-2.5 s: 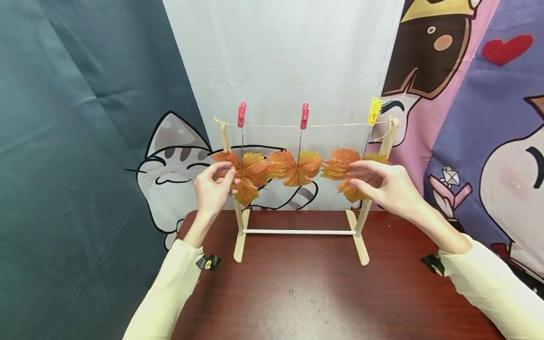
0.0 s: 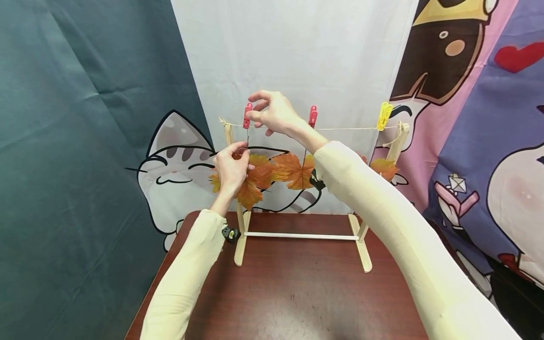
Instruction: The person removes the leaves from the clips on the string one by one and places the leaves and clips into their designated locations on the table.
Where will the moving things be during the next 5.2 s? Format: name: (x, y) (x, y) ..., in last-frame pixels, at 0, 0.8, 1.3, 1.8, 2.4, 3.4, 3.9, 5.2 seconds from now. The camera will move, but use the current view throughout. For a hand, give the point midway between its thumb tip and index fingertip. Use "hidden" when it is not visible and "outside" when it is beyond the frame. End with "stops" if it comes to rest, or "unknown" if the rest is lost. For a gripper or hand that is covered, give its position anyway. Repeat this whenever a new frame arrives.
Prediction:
large orange maple leaf: (249, 178) (249, 179) (248, 179) (247, 181) (244, 185) (238, 197) (236, 207) (235, 232)
red clothespin: (247, 116) (248, 114) (248, 111) (253, 106) (262, 109) (288, 120) (303, 127) (342, 163)
left hand: (248, 145) (246, 144) (245, 145) (244, 146) (240, 150) (231, 161) (229, 170) (232, 196)
right hand: (246, 106) (245, 107) (247, 102) (251, 97) (263, 99) (295, 114) (310, 123) (353, 162)

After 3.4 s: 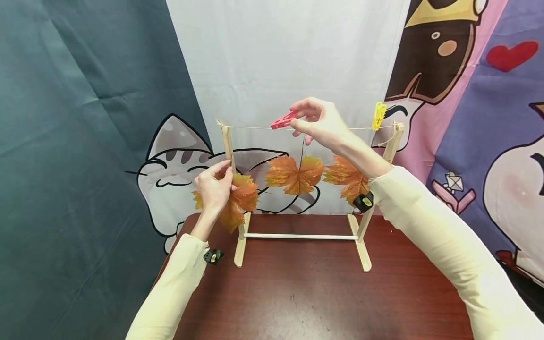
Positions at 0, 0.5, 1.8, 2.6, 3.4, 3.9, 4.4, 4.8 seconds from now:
large orange maple leaf: (235, 197) (234, 207) (233, 232) (230, 248) (227, 265) (226, 272) (225, 278) (225, 282)
red clothespin: (283, 121) (298, 128) (337, 163) (354, 186) (366, 211) (370, 222) (370, 235) (370, 248)
left hand: (229, 163) (227, 172) (231, 197) (231, 211) (233, 227) (235, 235) (238, 243) (238, 248)
right hand: (290, 115) (305, 124) (348, 162) (366, 189) (376, 214) (379, 224) (378, 237) (377, 250)

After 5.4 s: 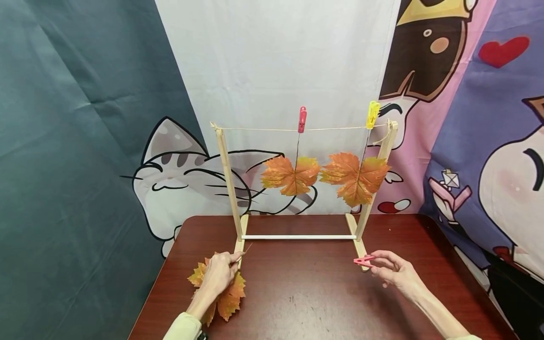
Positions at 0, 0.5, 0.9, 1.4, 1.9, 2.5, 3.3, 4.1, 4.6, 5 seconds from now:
large orange maple leaf: (224, 293) (224, 298) (225, 301) (224, 304) (223, 306) (223, 307) (222, 307) (218, 308) (228, 309) (228, 309)
red clothespin: (364, 262) (362, 270) (362, 275) (361, 282) (361, 288) (361, 290) (360, 294) stops
left hand: (238, 260) (240, 267) (243, 272) (245, 277) (248, 281) (252, 288) (254, 292) (253, 293) (264, 243) (279, 194)
right hand: (373, 264) (371, 274) (370, 280) (369, 285) (368, 289) (369, 293) (367, 296) (373, 279) (365, 227) (349, 190)

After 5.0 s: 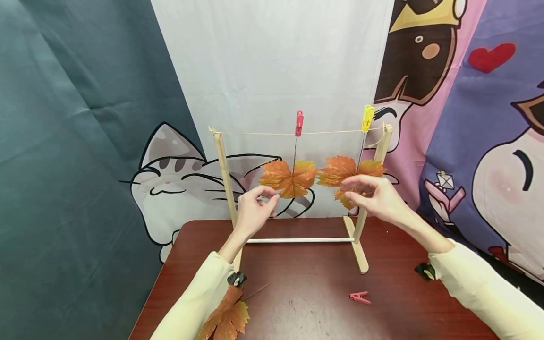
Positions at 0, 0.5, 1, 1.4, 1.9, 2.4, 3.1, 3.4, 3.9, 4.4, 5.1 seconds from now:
small orange maple leaf: (290, 178) (290, 178) (290, 178) (295, 180) (296, 180) (296, 180) (297, 181) (296, 181) (296, 181) (296, 182) (296, 190)
red clothespin: (298, 124) (298, 124) (298, 124) (298, 124) (298, 124) (298, 124) (298, 125) (299, 124) (300, 120) (301, 115) (311, 117)
left hand: (278, 197) (285, 165) (290, 158) (293, 157) (295, 157) (295, 157) (295, 157) (295, 157) (295, 155) (294, 157) (292, 161)
right hand: (346, 192) (329, 152) (312, 123) (305, 114) (300, 113) (297, 114) (297, 115) (298, 115) (299, 112) (301, 108) (311, 109)

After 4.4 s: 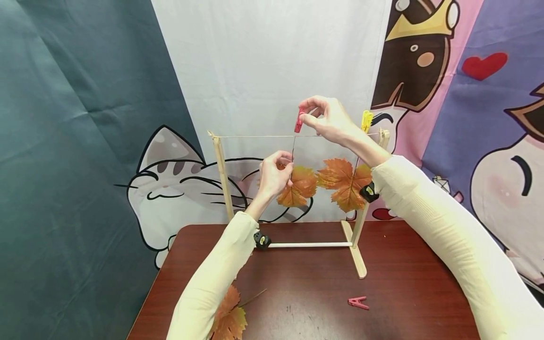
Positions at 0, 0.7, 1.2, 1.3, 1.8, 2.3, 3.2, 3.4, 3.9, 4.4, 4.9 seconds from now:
small orange maple leaf: (295, 186) (294, 193) (293, 198) (292, 199) (285, 206) (275, 216) (263, 234) (260, 240) (249, 255) (239, 267) (230, 280)
red clothespin: (300, 120) (309, 121) (314, 125) (315, 127) (319, 135) (328, 149) (339, 176) (342, 185) (348, 200) (352, 215) (356, 228)
left hand: (293, 161) (291, 165) (288, 169) (287, 170) (281, 175) (274, 182) (264, 202) (262, 206) (255, 220) (247, 232) (241, 243)
right hand: (299, 112) (310, 113) (318, 119) (319, 121) (325, 130) (336, 146) (349, 178) (351, 186) (358, 203) (362, 216) (365, 230)

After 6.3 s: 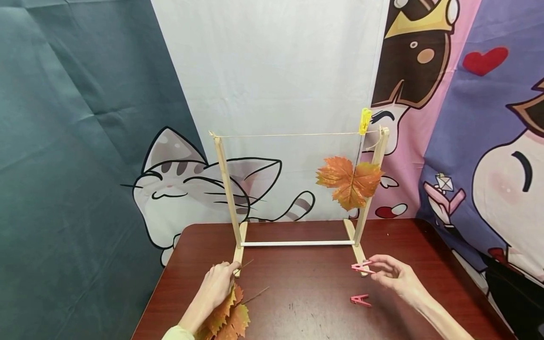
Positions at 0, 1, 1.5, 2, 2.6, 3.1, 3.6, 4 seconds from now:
red clothespin: (363, 267) (362, 291) (362, 300) (363, 305) (364, 309) (363, 311) stops
left hand: (233, 273) (239, 286) (242, 291) (243, 294) (244, 299) (245, 303) (247, 304) (247, 308)
right hand: (372, 270) (372, 296) (372, 304) (371, 310) (370, 313) (370, 316) (369, 317) (366, 313)

